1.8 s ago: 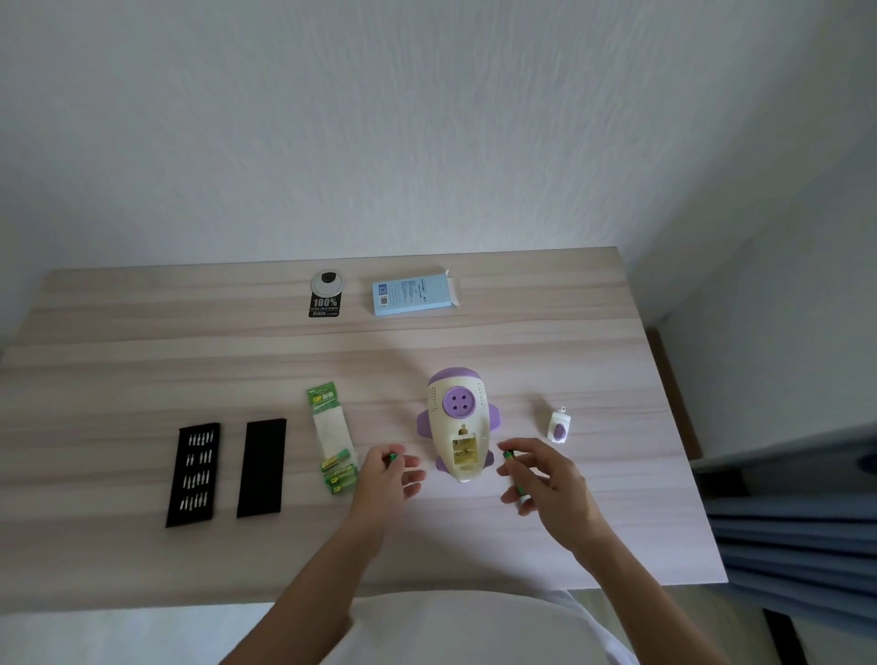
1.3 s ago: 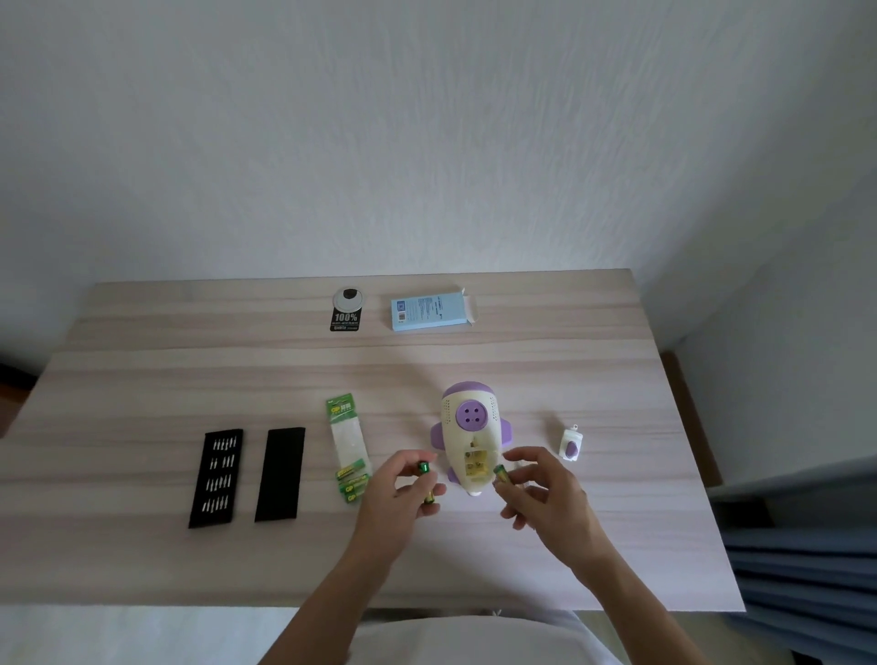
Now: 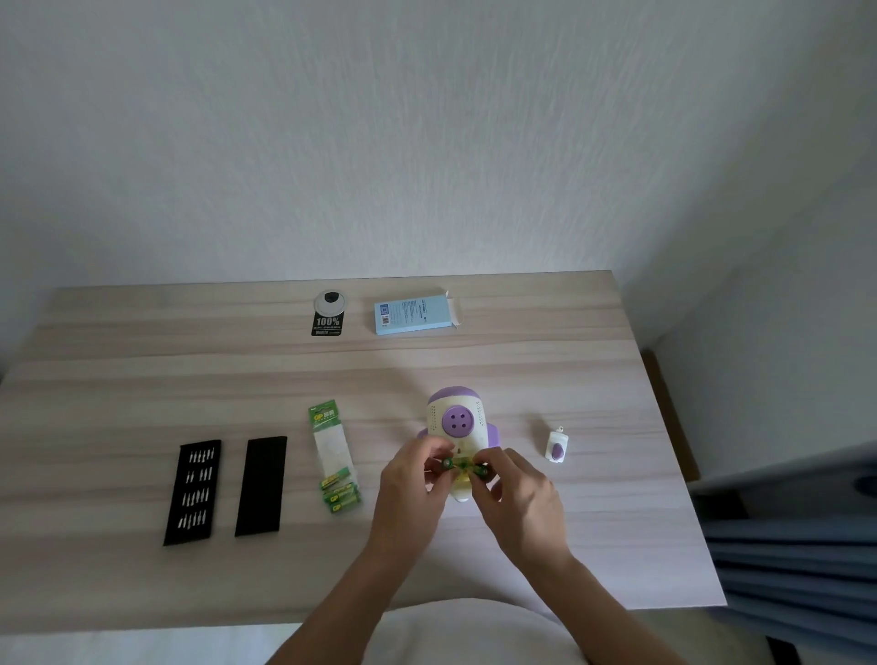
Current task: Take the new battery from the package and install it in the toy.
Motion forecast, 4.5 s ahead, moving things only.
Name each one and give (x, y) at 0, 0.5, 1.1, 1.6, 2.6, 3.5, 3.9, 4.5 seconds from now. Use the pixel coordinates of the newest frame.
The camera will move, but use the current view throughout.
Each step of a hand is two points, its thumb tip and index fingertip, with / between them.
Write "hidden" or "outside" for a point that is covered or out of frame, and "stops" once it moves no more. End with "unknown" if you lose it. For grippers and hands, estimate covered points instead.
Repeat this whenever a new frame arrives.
green AA battery: (338, 488) (338, 488) (338, 488) (338, 488) hidden hidden (318, 484) (303, 465)
green AA battery: (336, 479) (336, 479) (336, 479) (336, 479) hidden (310, 470) (310, 464) (307, 446)
left hand: (449, 475)/(452, 455) (451, 477)/(462, 463) (445, 494)/(451, 470) (447, 494)/(459, 464) (358, 518)/(359, 498) (321, 499)/(326, 485) (321, 488)/(321, 479) (304, 451)/(311, 446)
right hand: (476, 482)/(479, 475) (479, 477)/(480, 473) (486, 494)/(476, 469) (488, 504)/(468, 474) (415, 513)/(413, 511) (336, 483)/(332, 474) (330, 475)/(333, 467) (330, 460)/(307, 442)

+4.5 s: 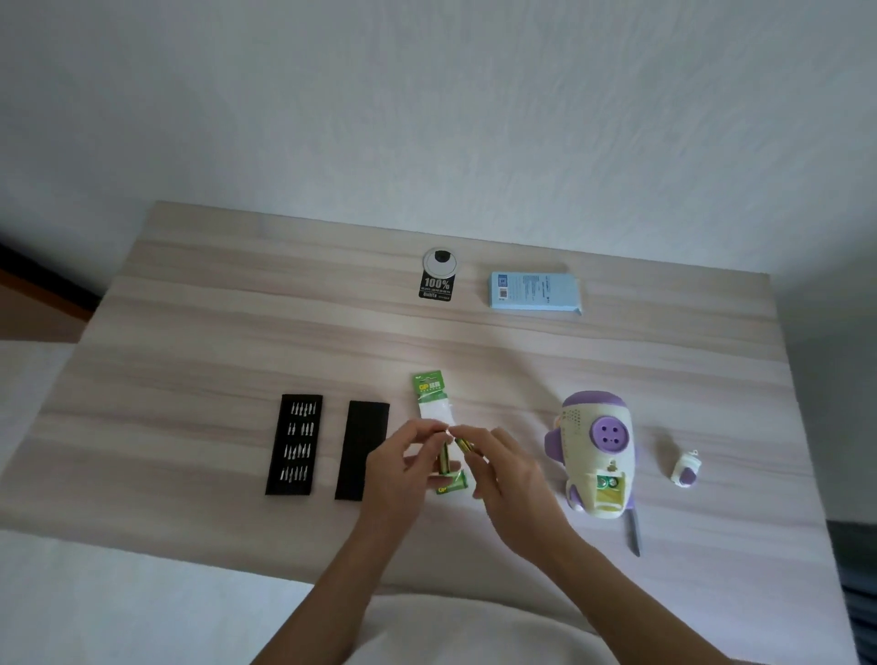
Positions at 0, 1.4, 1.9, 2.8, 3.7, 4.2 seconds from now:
green AA battery: (444, 458) (629, 505) (643, 514) (625, 505) (620, 504) (617, 502)
green AA battery: (465, 446) (683, 525) (664, 522) (652, 514) hidden hidden
left hand: (439, 439)/(447, 435) (609, 505)/(614, 495) (626, 512)/(627, 504) (598, 510)/(602, 495) (561, 538)/(603, 490) (553, 537)/(595, 490)
right hand: (471, 456)/(449, 432) (634, 516)/(654, 510) (629, 520)/(636, 511) (628, 523)/(627, 507) (634, 556)/(613, 497) (633, 551)/(613, 494)

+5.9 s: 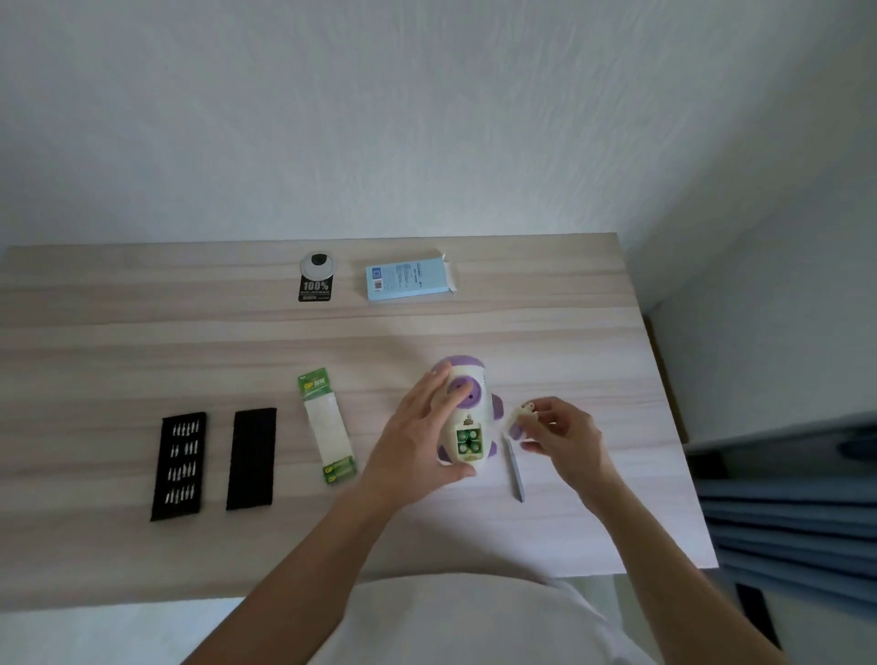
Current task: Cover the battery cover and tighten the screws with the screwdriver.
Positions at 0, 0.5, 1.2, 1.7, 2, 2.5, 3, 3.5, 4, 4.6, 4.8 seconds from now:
white and purple battery cover: (519, 424) (475, 443) (465, 442) stops
left hand: (473, 471)/(463, 381) (468, 476)/(462, 385) (468, 472)/(460, 381) (470, 474)/(461, 385) (457, 451)/(461, 384) (459, 433)/(459, 385) (458, 431)/(461, 384) (466, 433)/(467, 386) (464, 430)/(463, 384) (464, 447)/(451, 400) (467, 446)/(458, 405)
right hand: (522, 419)/(519, 419) (482, 435)/(480, 430) (474, 437)/(464, 420) (469, 435)/(475, 431) (468, 435)/(473, 429) (469, 432)/(473, 431) (468, 432)/(474, 433) (467, 433)/(482, 429) (470, 430)/(483, 433) (470, 440)/(491, 427) (475, 437)/(485, 438)

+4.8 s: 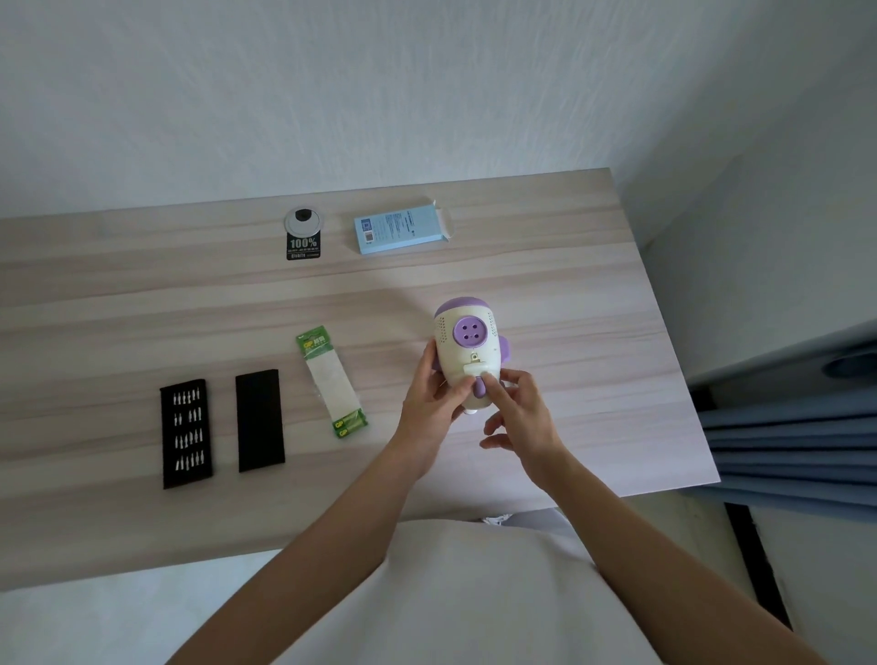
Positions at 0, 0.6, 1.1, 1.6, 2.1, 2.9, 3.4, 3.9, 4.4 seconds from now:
left hand: (479, 384)/(465, 345) (478, 380)/(434, 333) (486, 368)/(464, 327) (486, 363)/(461, 326) (485, 364)/(461, 329) (482, 360)/(465, 332) (467, 356)/(445, 327) (395, 409)/(397, 403) (420, 411)/(419, 404)
right hand: (485, 375)/(494, 377) (488, 372)/(498, 369) (489, 357)/(493, 330) (489, 352)/(495, 325) (491, 354)/(497, 322) (490, 355)/(499, 335) (526, 361)/(524, 348) (527, 395)/(525, 392) (521, 400)/(530, 404)

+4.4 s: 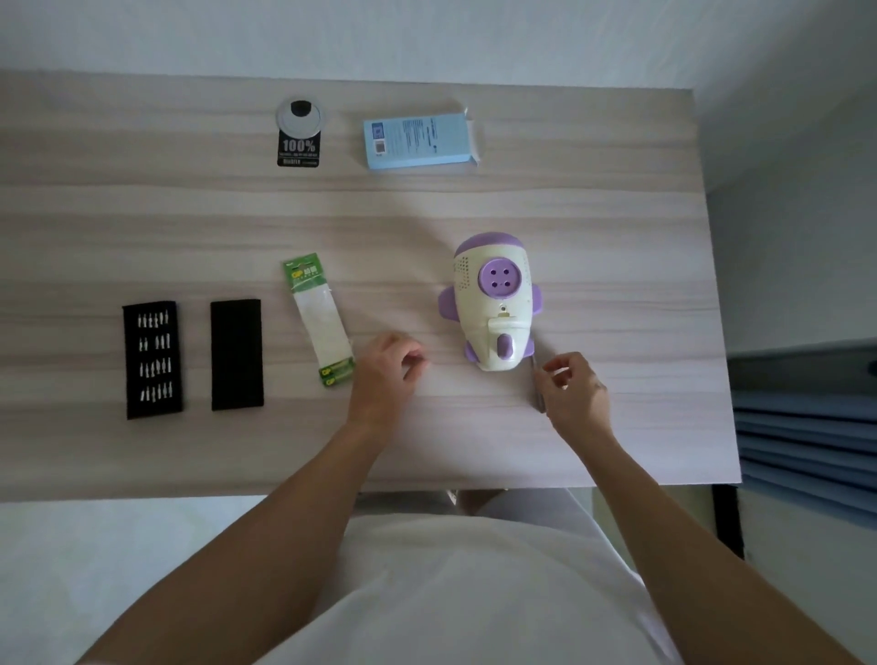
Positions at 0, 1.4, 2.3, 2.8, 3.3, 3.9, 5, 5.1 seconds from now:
silver screwdriver: (537, 381) (570, 370) (566, 356) (566, 333) (549, 297) stops
tiny screw: hidden (426, 310) (486, 304) (499, 300) (501, 306) (512, 308) stops
left hand: (421, 367)/(420, 359) (417, 313)/(426, 319) (469, 307)/(478, 311) (483, 304)/(491, 308) (483, 309)/(490, 306) (491, 310)/(502, 306) (496, 305)/(497, 304) (496, 304)/(497, 303)
right hand: (538, 370)/(548, 375) (573, 352)/(567, 368) (564, 341)/(560, 357) (564, 316)/(558, 330) (550, 288)/(539, 303) stops

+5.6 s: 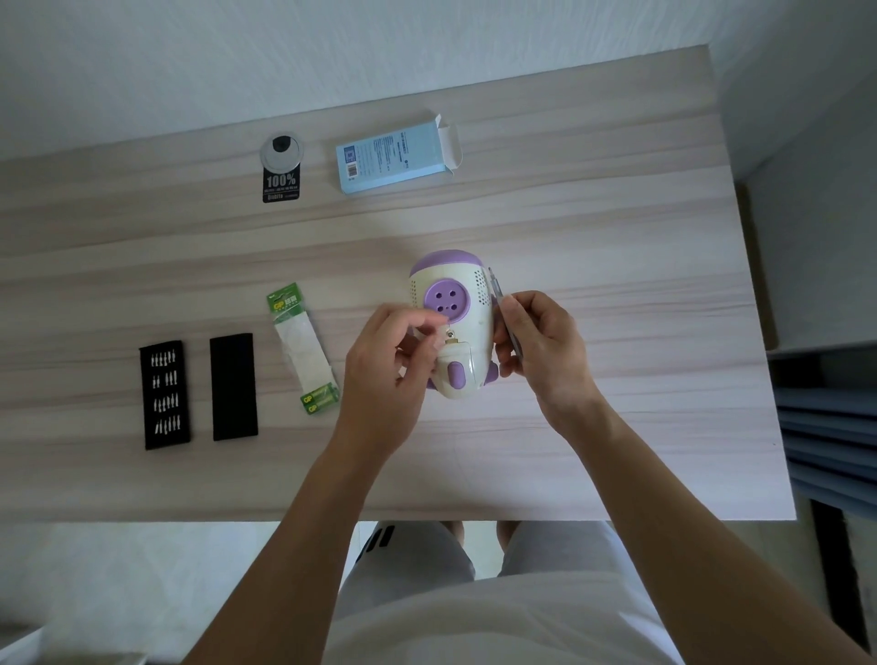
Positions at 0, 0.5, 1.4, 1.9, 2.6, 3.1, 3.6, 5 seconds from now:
white and purple rocket toy: (452, 324) (453, 323) (452, 323) (426, 336) (440, 324) stops
white and purple battery cover: (456, 369) (457, 369) (457, 368) (439, 376) (454, 367) (447, 367) stops
silver screwdriver: (503, 313) (504, 313) (498, 306) (553, 342) (505, 328) (495, 328) stops
left hand: (432, 334)/(441, 324) (448, 327)/(439, 311) (422, 310)/(433, 304) (437, 373)/(422, 303) (481, 384)/(444, 271) (477, 381)/(442, 270) (472, 370)/(441, 271) (477, 385)/(443, 271)
right hand: (507, 304)/(498, 322) (508, 303)/(496, 322) (508, 304)/(501, 317) (536, 335)/(539, 334) (504, 318)/(490, 331) (485, 315)/(480, 331) stops

